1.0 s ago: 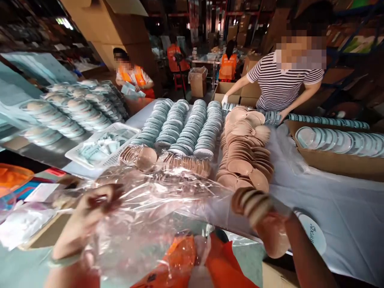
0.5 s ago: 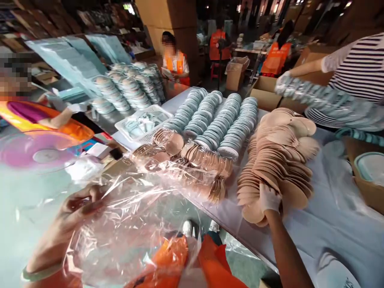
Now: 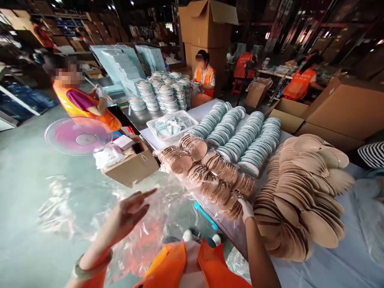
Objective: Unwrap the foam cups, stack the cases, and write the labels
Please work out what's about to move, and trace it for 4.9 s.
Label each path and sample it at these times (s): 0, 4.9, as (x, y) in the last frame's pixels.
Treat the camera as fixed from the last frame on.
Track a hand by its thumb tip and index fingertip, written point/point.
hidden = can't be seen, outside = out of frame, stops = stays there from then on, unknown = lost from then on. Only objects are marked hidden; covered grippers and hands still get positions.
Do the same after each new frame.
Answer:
clear plastic bag: (217, 194) (367, 183)
stack of beige foam cups: (219, 194) (378, 205)
left hand: (152, 200)/(155, 191) (311, 180)/(317, 186)

